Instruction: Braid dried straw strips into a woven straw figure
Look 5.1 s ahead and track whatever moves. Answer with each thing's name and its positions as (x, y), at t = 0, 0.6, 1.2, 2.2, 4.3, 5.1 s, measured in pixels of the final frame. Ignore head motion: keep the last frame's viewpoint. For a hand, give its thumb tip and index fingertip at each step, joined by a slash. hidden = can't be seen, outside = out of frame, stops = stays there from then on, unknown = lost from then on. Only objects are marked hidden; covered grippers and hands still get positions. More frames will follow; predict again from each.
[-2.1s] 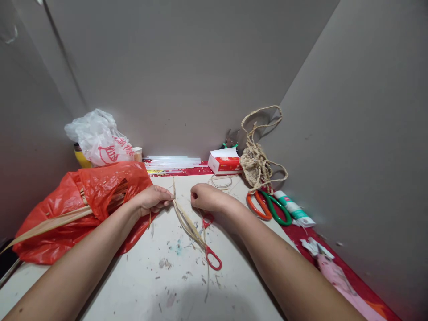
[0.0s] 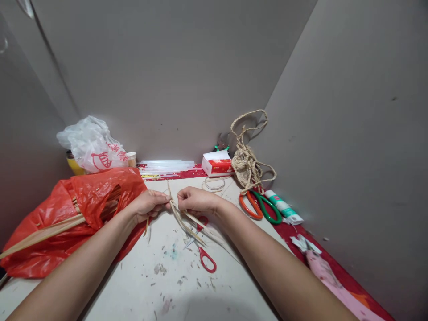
braided straw figure with loose strips: (173, 205) (174, 206) (172, 207) (173, 203) (161, 209) (167, 204)
right hand: (181, 210)/(183, 205) (184, 212)/(184, 208) (181, 211)/(180, 209) (177, 200)/(181, 205) (160, 205)/(169, 221) (168, 197)/(171, 210)

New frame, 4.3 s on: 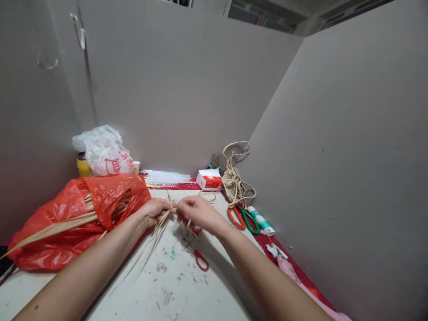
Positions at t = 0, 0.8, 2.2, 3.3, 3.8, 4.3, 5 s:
left hand: (176, 210)/(176, 209) (176, 210)/(176, 207) (172, 207)/(174, 211) (175, 213)/(169, 215) (176, 214)/(170, 217) (178, 210)/(174, 211) (179, 215)/(175, 216)
right hand: (172, 207)/(177, 222) (172, 204)/(175, 215) (175, 212)/(180, 213) (178, 217)/(177, 219) (176, 219)/(177, 227) (174, 217)/(180, 227) (175, 211)/(179, 219)

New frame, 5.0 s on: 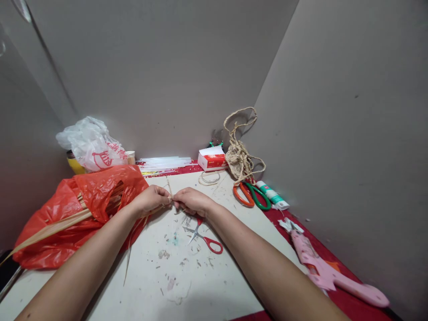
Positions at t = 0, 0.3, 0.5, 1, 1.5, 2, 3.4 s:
braided straw figure with loose strips: (172, 201) (172, 201) (168, 208) (172, 212) (173, 208) (172, 207) (169, 211)
left hand: (175, 202)/(172, 204) (170, 203)/(173, 208) (177, 205)/(178, 207) (158, 203)/(155, 208) (169, 203)/(171, 209) (172, 207)/(167, 210) (172, 210)/(165, 209)

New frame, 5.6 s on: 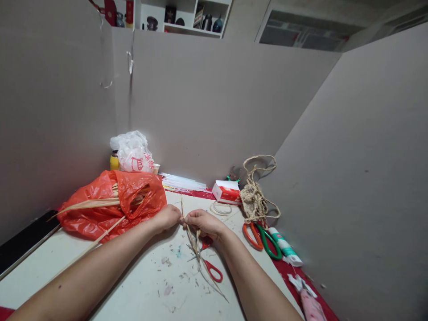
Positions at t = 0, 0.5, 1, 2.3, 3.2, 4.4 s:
right hand: (183, 220)/(187, 226) (187, 222)/(188, 227) (193, 223)/(192, 228) (208, 200)/(210, 201) (191, 208)/(194, 209) (189, 217)/(191, 219)

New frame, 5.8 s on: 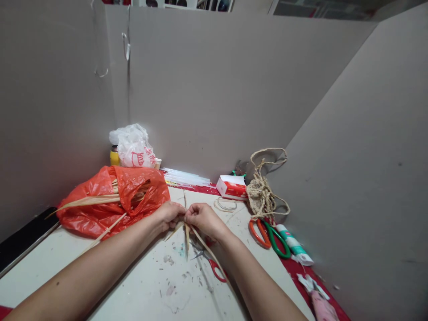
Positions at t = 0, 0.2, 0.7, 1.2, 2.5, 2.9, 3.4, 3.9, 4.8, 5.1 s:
left hand: (190, 213)/(181, 213) (188, 214)/(184, 213) (188, 211)/(187, 210) (191, 214)/(191, 211) (190, 224)/(191, 203) (187, 213)/(188, 213) (191, 218)/(191, 217) (190, 217)/(190, 219) (191, 213)/(186, 216) (190, 213)/(187, 216)
right hand: (188, 220)/(189, 218) (186, 220)/(186, 222) (185, 205)/(187, 215) (186, 206)/(191, 217) (187, 214)/(195, 216) (189, 215)/(195, 217) (193, 217)/(198, 217) (192, 217)/(196, 218) (192, 217)/(200, 219) (191, 218)/(199, 221)

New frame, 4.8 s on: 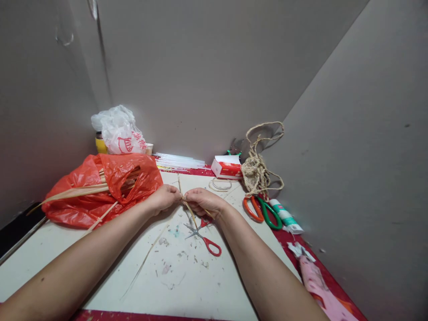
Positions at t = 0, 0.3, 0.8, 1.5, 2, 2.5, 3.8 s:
left hand: (184, 197)/(179, 200) (182, 197)/(179, 200) (178, 193)/(178, 200) (169, 208)/(172, 209) (174, 192)/(175, 191) (182, 194)/(179, 197) (182, 196)/(180, 201)
right hand: (184, 200)/(193, 201) (184, 201)/(192, 203) (185, 199)/(189, 199) (186, 194)/(194, 195) (186, 194)/(193, 195) (186, 191)/(192, 193) (183, 195)/(191, 197)

